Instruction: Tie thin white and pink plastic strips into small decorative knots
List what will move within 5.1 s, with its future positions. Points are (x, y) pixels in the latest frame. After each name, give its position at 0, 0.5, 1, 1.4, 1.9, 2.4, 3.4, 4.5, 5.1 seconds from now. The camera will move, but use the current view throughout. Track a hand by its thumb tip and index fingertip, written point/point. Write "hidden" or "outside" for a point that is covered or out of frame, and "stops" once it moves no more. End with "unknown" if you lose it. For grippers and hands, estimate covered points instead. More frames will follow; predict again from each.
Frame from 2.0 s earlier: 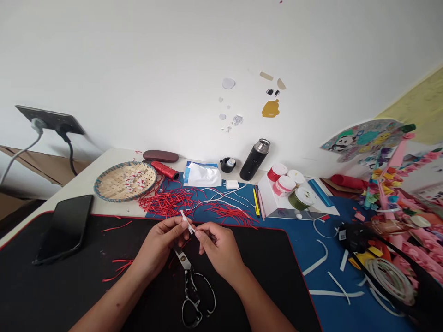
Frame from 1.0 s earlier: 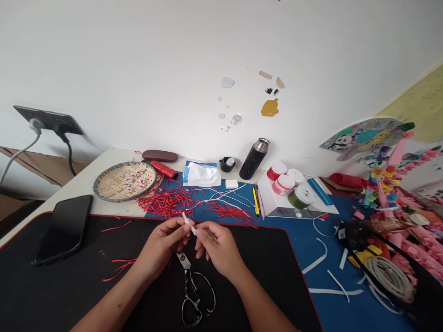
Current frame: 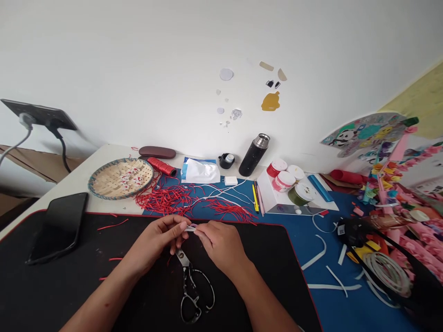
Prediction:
short red string: hidden hidden hidden hidden hidden hidden hidden (224, 209) (204, 220)
left hand: (191, 223)/(190, 226) (195, 229)/(192, 230) stops
right hand: (196, 230)/(194, 233) (197, 229)/(193, 229) (197, 228)/(194, 231) (197, 228)/(193, 233) (197, 227)/(194, 234) (196, 228)/(193, 233) (228, 209)/(225, 208) (229, 206)/(226, 207) (207, 219)/(206, 222)

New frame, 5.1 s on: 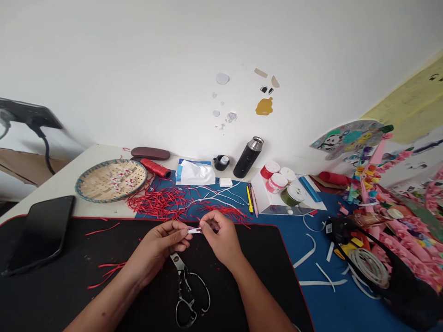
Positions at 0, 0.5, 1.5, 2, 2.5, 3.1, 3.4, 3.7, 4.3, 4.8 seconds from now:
bundle of white and pink plastic strips: (192, 231) (192, 232) (190, 230) (189, 228) (190, 231) (197, 247) (195, 238) (190, 229) (188, 227) (194, 240)
short red string: (200, 222) (194, 226) (186, 227) (186, 230) (187, 236) (194, 239) (191, 237) (187, 232) (186, 235) (198, 239)
left hand: (192, 231)/(189, 230) (192, 235)/(191, 224) (190, 229)/(187, 230) (190, 228)/(187, 229) (187, 231)/(190, 233) (201, 246)/(196, 250) (196, 238)/(192, 241) (189, 231)/(187, 234) (183, 229)/(185, 229) (195, 238)/(192, 242)
right hand: (203, 221)/(202, 224) (197, 230)/(195, 230) (191, 237)/(190, 239) (191, 240)/(190, 243) (188, 244)/(191, 248) (201, 229)/(200, 233) (190, 240)/(191, 242) (186, 243)/(188, 249) (187, 245)/(187, 249) (200, 232)/(200, 235)

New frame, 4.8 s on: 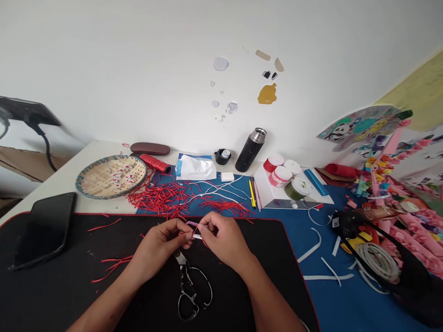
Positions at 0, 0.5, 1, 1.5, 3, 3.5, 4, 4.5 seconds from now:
bundle of white and pink plastic strips: (195, 235) (193, 229) (191, 227) (188, 223) (189, 229) (194, 232) stops
short red string: (198, 234) (191, 237) (188, 229) (185, 230) (191, 234) (192, 227) stops
left hand: (195, 233)/(192, 238) (190, 231)/(190, 231) (190, 226)/(187, 228) (189, 223)/(184, 224) (194, 229)/(190, 230) (198, 231)/(192, 231) stops
right hand: (200, 227)/(200, 230) (190, 235)/(192, 239) (188, 238)/(194, 242) (185, 245)/(185, 247) (192, 229)/(186, 230) (193, 226)/(191, 227) (192, 229)/(194, 223) (193, 228)/(195, 226)

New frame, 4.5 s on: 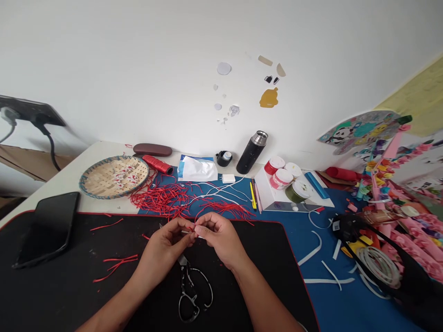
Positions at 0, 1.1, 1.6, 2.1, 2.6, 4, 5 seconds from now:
left hand: (197, 233)/(195, 230) (193, 234)/(195, 216) (199, 234)/(196, 235) (198, 234)/(195, 234) (197, 232)/(193, 233) (193, 232)/(195, 236) (194, 232)/(194, 237)
right hand: (194, 229)/(196, 227) (192, 233)/(185, 234) (193, 231)/(190, 232) (192, 231)/(192, 228) (196, 232)/(194, 232) (192, 235)/(191, 241) (195, 234)/(192, 228)

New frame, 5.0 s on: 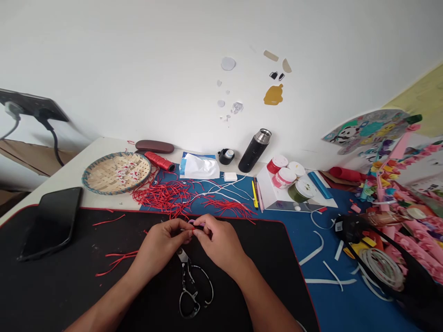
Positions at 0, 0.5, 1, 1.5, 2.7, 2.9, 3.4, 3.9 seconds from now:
left hand: (195, 230)/(195, 234) (198, 231)/(195, 234) (200, 233)/(195, 234) (200, 233)/(195, 235) (195, 222)/(191, 225) (192, 217)/(188, 222) (187, 213)/(181, 220) (185, 210)/(181, 219)
right hand: (196, 231)/(193, 225) (197, 229)/(193, 227) (196, 231)/(189, 236) (198, 233)/(192, 232) (195, 237)/(192, 238) stops

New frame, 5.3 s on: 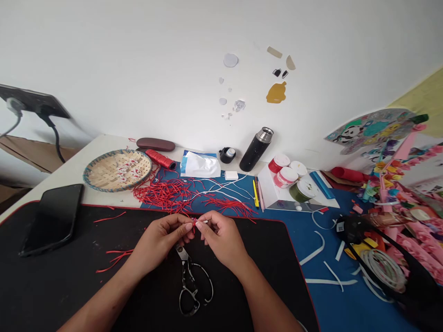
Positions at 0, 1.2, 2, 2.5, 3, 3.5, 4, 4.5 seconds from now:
bundle of white and pink plastic strips: (196, 222) (194, 220) (194, 221) (187, 218) (195, 225) stops
left hand: (198, 224)/(196, 231) (195, 224)/(194, 220) (197, 228)/(196, 223) (193, 219)/(192, 223) (198, 224)/(198, 233) (200, 225)/(197, 233) (197, 224)/(194, 232) (197, 229)/(198, 223)
right hand: (198, 223)/(197, 225) (199, 221)/(197, 225) (195, 224)/(193, 230) (199, 219)/(194, 225) (200, 217)/(198, 223) (201, 216)/(200, 221) (209, 211)/(205, 212) (202, 218)/(200, 224)

